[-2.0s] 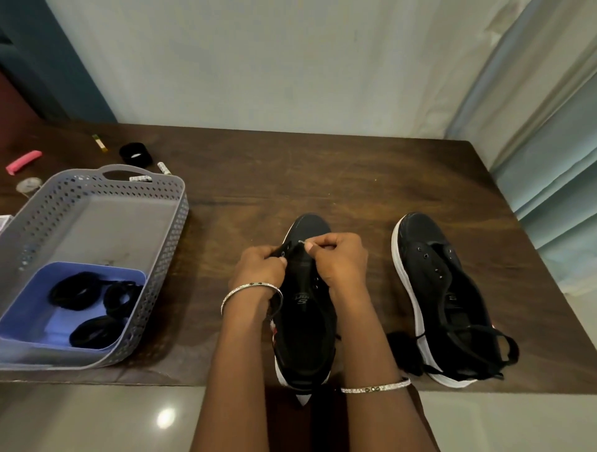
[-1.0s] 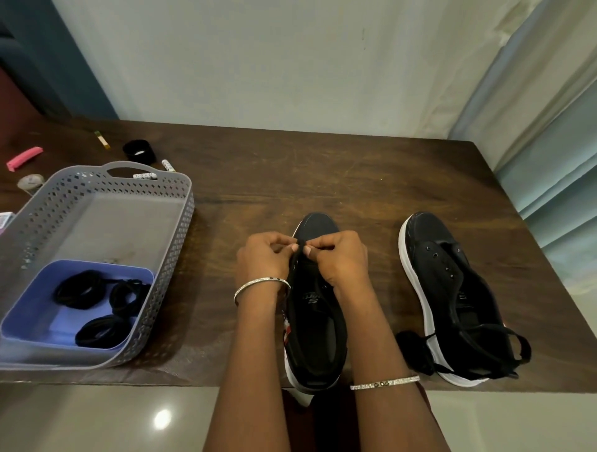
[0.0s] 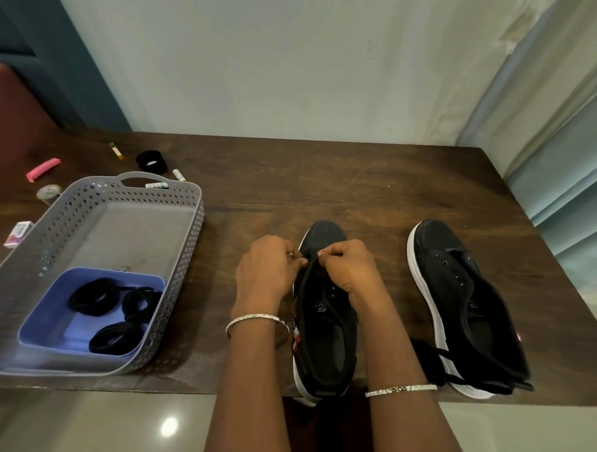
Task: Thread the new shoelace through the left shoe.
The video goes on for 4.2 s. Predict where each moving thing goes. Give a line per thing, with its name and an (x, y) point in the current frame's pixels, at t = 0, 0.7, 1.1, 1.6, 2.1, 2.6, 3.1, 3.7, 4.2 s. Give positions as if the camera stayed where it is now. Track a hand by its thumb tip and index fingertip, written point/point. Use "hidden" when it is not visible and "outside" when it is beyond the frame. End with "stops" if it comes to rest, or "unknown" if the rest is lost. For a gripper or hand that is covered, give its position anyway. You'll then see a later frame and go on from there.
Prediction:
flat black shoelace: (306, 257) (275, 263) (304, 249) (273, 256) (305, 254) (282, 256) (320, 257) (366, 310) (355, 224)
left hand: (305, 256)/(301, 255) (245, 208)/(239, 214) (290, 230)/(295, 249) (219, 208)/(216, 231) (299, 242)/(299, 262) (246, 210)/(242, 229) (271, 236)/(262, 247) (334, 241)/(335, 245) (312, 229)/(319, 223)
right hand: (318, 255)/(311, 259) (316, 252)/(317, 261) (314, 252)/(316, 261) (313, 252)/(316, 261) (314, 253)/(318, 263) (317, 254)/(319, 263) (345, 243)/(351, 259) (337, 231)/(342, 251) (389, 204)/(386, 233)

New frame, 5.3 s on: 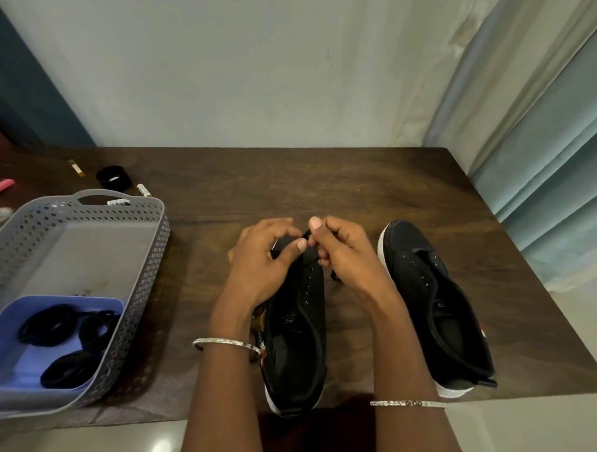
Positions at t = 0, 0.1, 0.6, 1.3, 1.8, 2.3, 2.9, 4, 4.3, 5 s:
black sneaker with white sole: (294, 320) (294, 320) (294, 320) (294, 320) (301, 321) (308, 323) (315, 321) (305, 317) stops
flat black shoelace: (307, 236) (303, 234) (260, 252) (299, 242) (229, 304) (237, 304) (241, 302) (337, 270) (343, 246) (335, 243)
left hand: (308, 237)/(308, 226) (301, 232)/(299, 233) (203, 243)/(205, 242) (295, 246)/(301, 230) (291, 245)/(294, 246) (302, 256)/(303, 259) (318, 259)/(319, 262) (339, 283)/(287, 229) (314, 288)/(255, 234) (311, 288)/(252, 238)
right hand: (311, 219)/(307, 246) (310, 217)/(304, 247) (351, 224)/(340, 243) (308, 236)/(307, 236) (292, 269)/(308, 255) (311, 275)/(323, 264) (337, 281)/(332, 270) (341, 264)/(336, 273) (359, 232)/(351, 232) (341, 231)/(341, 234)

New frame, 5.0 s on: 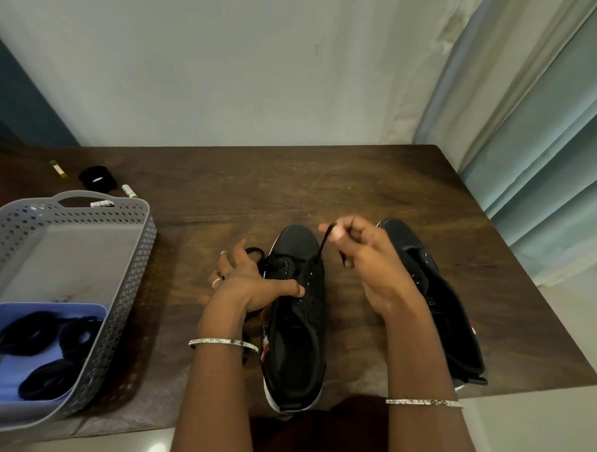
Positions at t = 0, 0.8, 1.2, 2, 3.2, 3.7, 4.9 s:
flat black shoelace: (325, 242) (341, 245) (327, 267) (340, 266) (328, 263) (324, 261) (235, 314)
left hand: (301, 289)/(241, 238) (303, 290)/(241, 240) (302, 290)/(245, 243) (303, 292)/(279, 251) (276, 266)/(272, 271) (276, 269)/(273, 274) (252, 256)/(250, 265)
right hand: (330, 230)/(330, 233) (357, 205)/(360, 218) (319, 271)/(328, 281) (322, 273)/(330, 279) (319, 257)/(319, 265) (337, 241)/(327, 256) (314, 248)/(318, 258)

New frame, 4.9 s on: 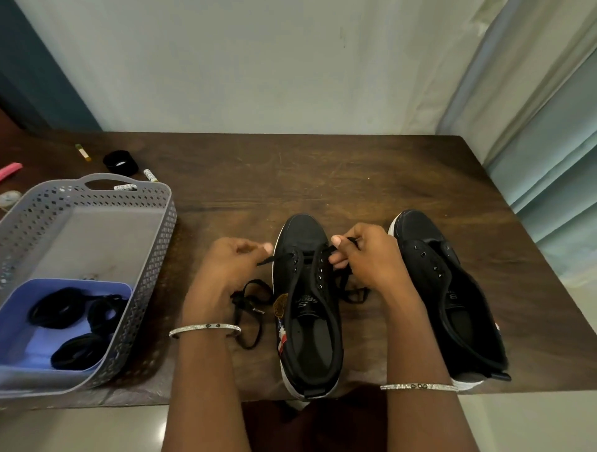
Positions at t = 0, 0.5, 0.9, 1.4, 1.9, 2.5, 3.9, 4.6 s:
flat black shoelace: (254, 298) (251, 302) (255, 293) (284, 250) (258, 192) hidden hidden hidden
left hand: (272, 242)/(270, 251) (277, 249)/(280, 256) (259, 230)/(268, 249) (251, 160)/(259, 199) unknown
right hand: (333, 236)/(337, 247) (329, 252)/(334, 257) (338, 230)/(345, 258) (383, 194)/(386, 227) outside unknown

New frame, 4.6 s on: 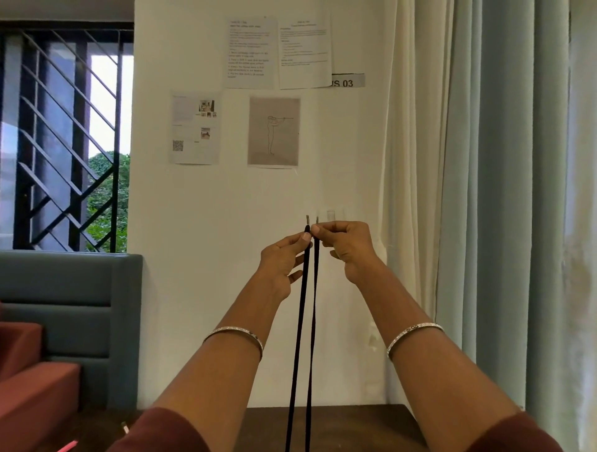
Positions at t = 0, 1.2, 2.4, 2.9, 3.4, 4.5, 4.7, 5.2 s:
flat black shoelace: (304, 317) outside outside outside outside outside outside outside
left hand: (311, 235)/(310, 235) outside outside outside outside outside outside outside
right hand: (311, 229)/(314, 229) outside outside outside outside outside stops

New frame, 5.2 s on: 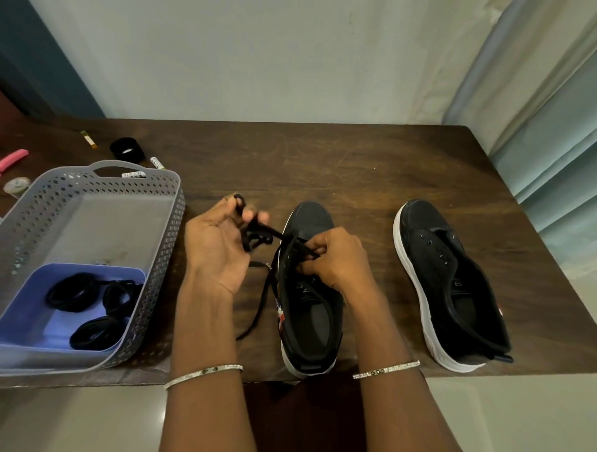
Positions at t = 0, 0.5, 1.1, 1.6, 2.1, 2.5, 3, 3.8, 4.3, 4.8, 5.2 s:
flat black shoelace: (261, 238) (263, 298) (262, 291) (267, 295) (269, 297) (267, 298) (250, 314) (202, 297) (251, 294) (266, 278) (280, 259)
left hand: (238, 201)/(242, 204) (286, 245)/(291, 243) (280, 232)/(277, 238) (304, 255)/(301, 252) (283, 247)/(292, 256) (278, 251)/(290, 260) (262, 279)/(265, 297) (292, 242)/(288, 242) (279, 222)/(278, 237) (293, 210)/(304, 221) (289, 223)/(299, 220)
right hand: (298, 268)/(298, 252) (295, 266)/(322, 220) (297, 277)/(320, 223) (323, 230)/(329, 233) (313, 263)/(322, 268) (314, 264)/(321, 268) (316, 265)/(321, 270) (317, 266)/(322, 271) (315, 265)/(321, 270) (281, 232)/(283, 248) (337, 191)/(323, 208)

